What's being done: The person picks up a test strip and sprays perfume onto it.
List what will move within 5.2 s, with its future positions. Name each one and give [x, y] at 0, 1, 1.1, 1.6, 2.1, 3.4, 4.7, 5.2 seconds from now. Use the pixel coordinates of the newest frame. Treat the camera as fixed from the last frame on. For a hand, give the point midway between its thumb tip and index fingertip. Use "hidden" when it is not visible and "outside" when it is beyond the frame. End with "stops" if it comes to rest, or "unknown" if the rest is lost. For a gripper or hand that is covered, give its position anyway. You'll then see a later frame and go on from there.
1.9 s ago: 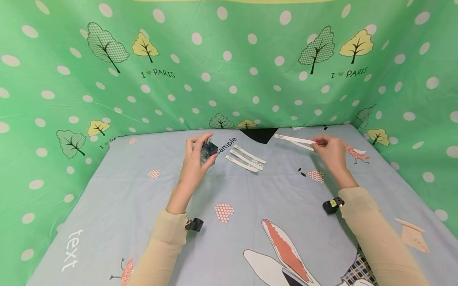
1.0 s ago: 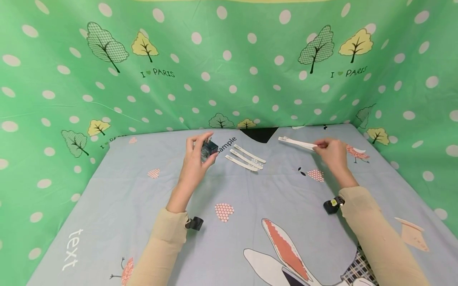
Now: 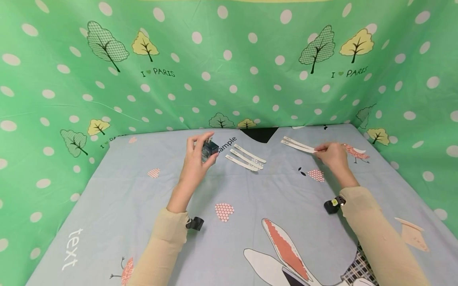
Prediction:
right hand: [315, 153] [313, 149] [312, 149] [304, 147] [295, 145] [279, 148] [263, 155] [263, 158]

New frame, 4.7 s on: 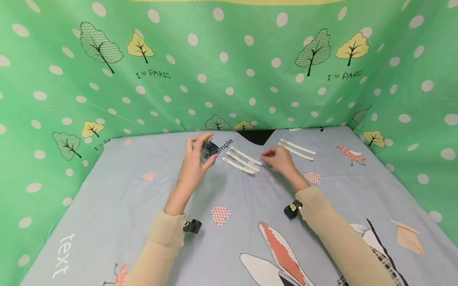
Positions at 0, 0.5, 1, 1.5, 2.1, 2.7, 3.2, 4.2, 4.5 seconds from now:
white paper test strip: [246, 156] [246, 156] [246, 156] [246, 156] [246, 156] [247, 155] [251, 151] [250, 141] [250, 139]
right hand: [260, 157] [259, 161] [259, 164] [258, 165] [258, 164] [261, 162] [265, 154] [266, 144] [266, 142]

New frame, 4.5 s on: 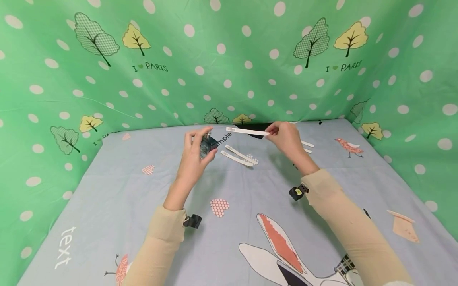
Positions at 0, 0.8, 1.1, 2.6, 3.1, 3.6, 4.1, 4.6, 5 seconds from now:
white paper test strip: [248, 131] [247, 127] [246, 128] [244, 128] [249, 126] [254, 125] [260, 125] [266, 127] [269, 128]
right hand: [265, 134] [266, 129] [265, 128] [263, 128] [268, 127] [273, 127] [280, 127] [285, 129] [288, 131]

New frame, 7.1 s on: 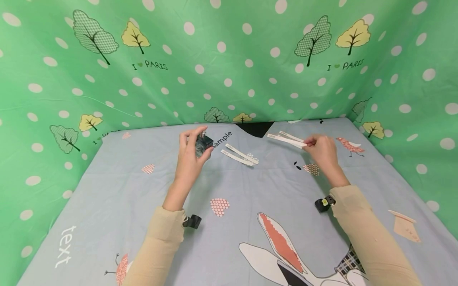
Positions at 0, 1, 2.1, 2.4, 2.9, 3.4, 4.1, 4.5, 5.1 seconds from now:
right hand: [304, 146] [305, 154] [299, 146] [285, 144] [269, 147] [260, 152] [257, 160] [256, 163] [255, 165]

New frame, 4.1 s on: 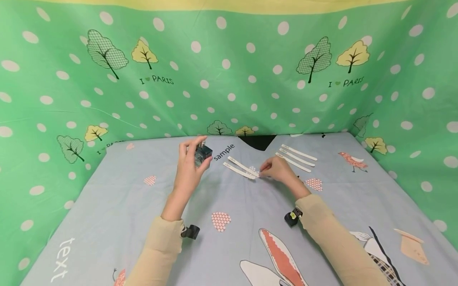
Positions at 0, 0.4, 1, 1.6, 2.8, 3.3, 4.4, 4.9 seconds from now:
dark blue glass perfume bottle: [203, 153] [203, 153] [206, 152] [207, 153] [208, 154] stops
white paper test strip: [243, 167] [243, 167] [244, 167] [242, 168] [243, 152] [244, 146] [247, 139] [262, 134]
left hand: [205, 147] [206, 147] [208, 147] [210, 147] [211, 148] [212, 149] [214, 153] [213, 152]
right hand: [259, 174] [258, 176] [257, 178] [257, 177] [259, 156] [262, 150] [266, 143] [279, 140]

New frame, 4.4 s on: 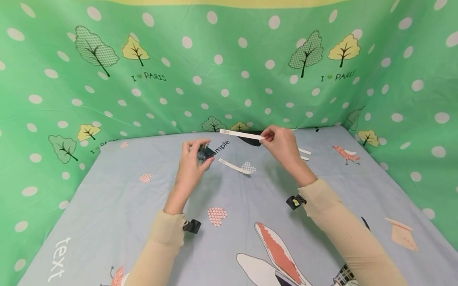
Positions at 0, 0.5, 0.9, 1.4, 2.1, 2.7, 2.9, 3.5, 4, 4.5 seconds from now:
white paper test strip: [241, 134] [255, 129] [266, 132] [272, 137] [280, 149] [281, 157] [281, 157] stops
right hand: [260, 138] [273, 135] [283, 137] [289, 144] [295, 157] [297, 163] [297, 166] [297, 169] [294, 161] [280, 156]

